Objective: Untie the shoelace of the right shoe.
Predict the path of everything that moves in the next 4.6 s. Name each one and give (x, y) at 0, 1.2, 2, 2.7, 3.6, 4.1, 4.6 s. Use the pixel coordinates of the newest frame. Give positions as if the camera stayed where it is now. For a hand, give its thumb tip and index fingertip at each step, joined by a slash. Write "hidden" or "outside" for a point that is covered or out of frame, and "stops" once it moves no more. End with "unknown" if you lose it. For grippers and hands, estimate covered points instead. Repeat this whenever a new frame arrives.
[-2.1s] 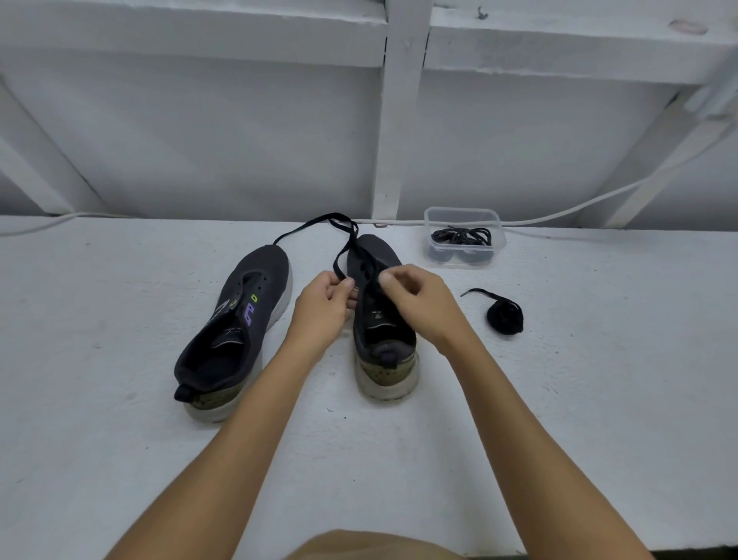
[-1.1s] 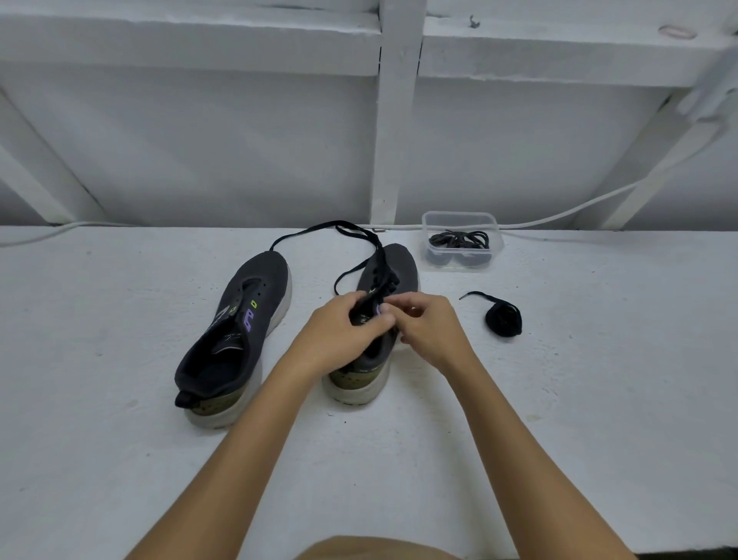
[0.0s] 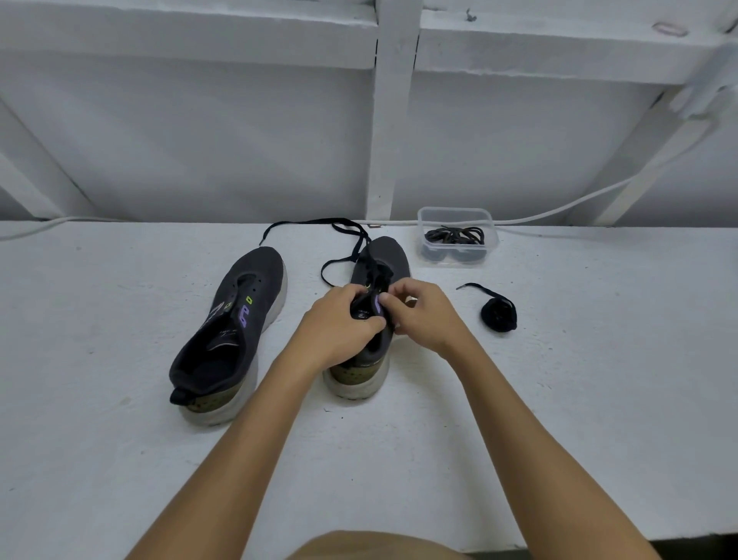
long flat black shoelace: (362, 253) (385, 272) (377, 271) (381, 272) stops
left hand: (383, 314)/(372, 288) (382, 315)/(372, 290) (382, 315)/(371, 288) (380, 316)/(373, 289) (374, 294)/(376, 284) (380, 298)/(382, 299) (380, 292)/(380, 299)
right hand: (384, 295)/(386, 303) (428, 260)/(422, 268) (406, 277)/(404, 284) (423, 269)/(418, 280) (410, 284)/(408, 285) (400, 296)/(394, 290) (395, 296)/(389, 301)

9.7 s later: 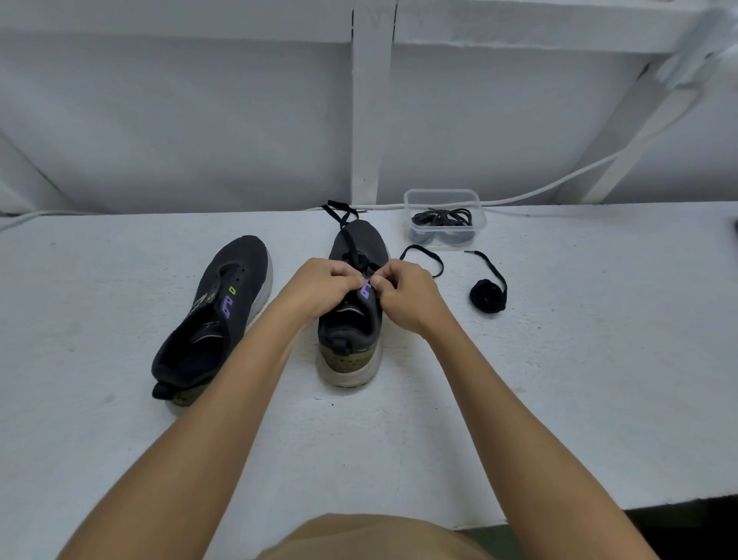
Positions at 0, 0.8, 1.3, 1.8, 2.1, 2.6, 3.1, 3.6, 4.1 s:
left hand: (360, 281)/(367, 282) (365, 285)/(372, 283) (366, 286)/(369, 288) (365, 280)/(365, 282) (368, 275)/(367, 277) (363, 278)/(366, 282) (355, 284)/(363, 271) (338, 279)/(337, 281) (344, 279)/(346, 279)
right hand: (376, 278)/(375, 285) (375, 269)/(375, 287) (389, 284)/(386, 287) (384, 285)/(376, 301) (387, 286)/(388, 304) (380, 281)/(384, 306) (382, 279)/(376, 287) (399, 271)/(422, 236) (352, 314)/(360, 293)

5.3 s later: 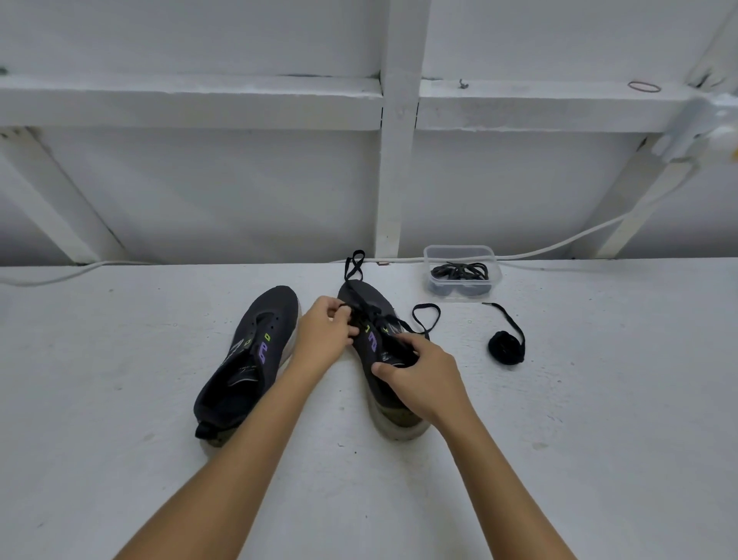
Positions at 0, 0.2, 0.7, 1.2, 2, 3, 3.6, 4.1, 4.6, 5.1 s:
long flat black shoelace: (366, 309) (367, 309) (366, 308) (368, 305) (358, 297) (359, 297) (363, 296) (366, 292) stops
left hand: (344, 305)/(345, 306) (370, 326)/(366, 329) (371, 322)/(365, 332) (368, 321)/(365, 324) (316, 296)/(320, 301) (329, 297)/(332, 298) (368, 322)/(372, 322) (349, 310)/(355, 314) (352, 311)/(358, 315) (370, 323)/(372, 318)
right hand: (375, 364)/(389, 334) (375, 364)/(389, 336) (376, 362)/(386, 341) (374, 360)/(388, 337) (372, 357)/(394, 331) (373, 358)/(393, 333) (374, 356)/(392, 334) (392, 321)/(391, 332) (379, 324)/(373, 327) (379, 327)/(371, 333)

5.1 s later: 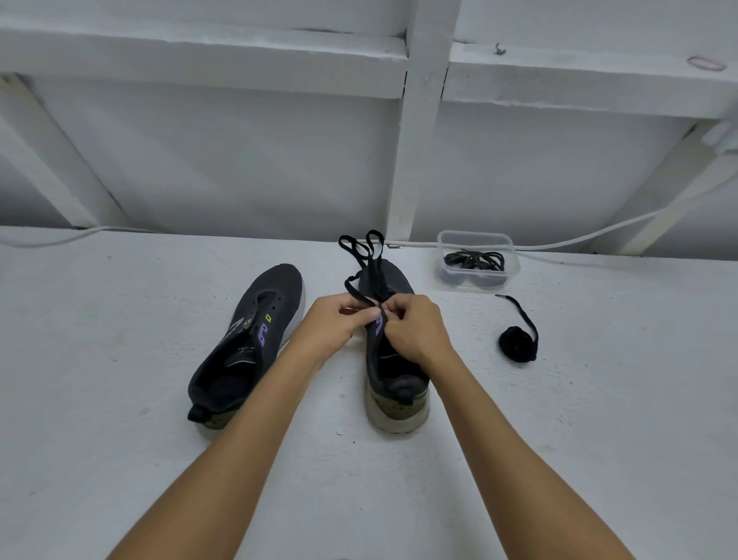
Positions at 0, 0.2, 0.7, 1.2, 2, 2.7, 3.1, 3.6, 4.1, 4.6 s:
dark gray sneaker with black lace: (392, 345) (392, 346) (392, 345) (392, 346) (378, 345) stops
left hand: (377, 310)/(379, 305) (377, 307)/(380, 305) (370, 304)/(373, 313) (369, 302)/(369, 311) (387, 309)/(382, 306) (402, 342)/(377, 300) stops
right hand: (386, 314)/(377, 320) (385, 312)/(379, 318) (381, 310)/(379, 318) (380, 310)/(376, 314) (400, 320)/(396, 320) (403, 300)/(402, 306) (401, 295)/(401, 302) (389, 321)/(388, 308) (409, 287)/(407, 294) (401, 300)/(402, 309)

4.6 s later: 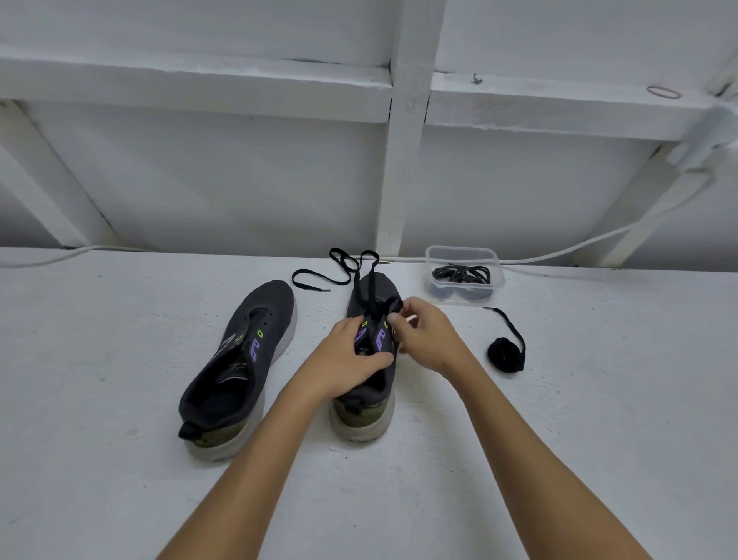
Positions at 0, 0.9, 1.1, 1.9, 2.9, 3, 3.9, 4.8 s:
long flat black shoelace: (366, 286) (370, 294) (369, 296) (376, 306) stops
left hand: (391, 353)/(372, 316) (391, 354)/(375, 322) (389, 354)/(371, 320) (389, 352)/(379, 329) (389, 352)/(375, 324) (389, 352)/(377, 326) stops
right hand: (391, 314)/(392, 322) (415, 291)/(411, 295) (419, 299)/(415, 309) (382, 324)/(387, 335) (398, 307)/(396, 320) (381, 324)/(387, 326) (394, 310)/(391, 319) (406, 310)/(406, 318)

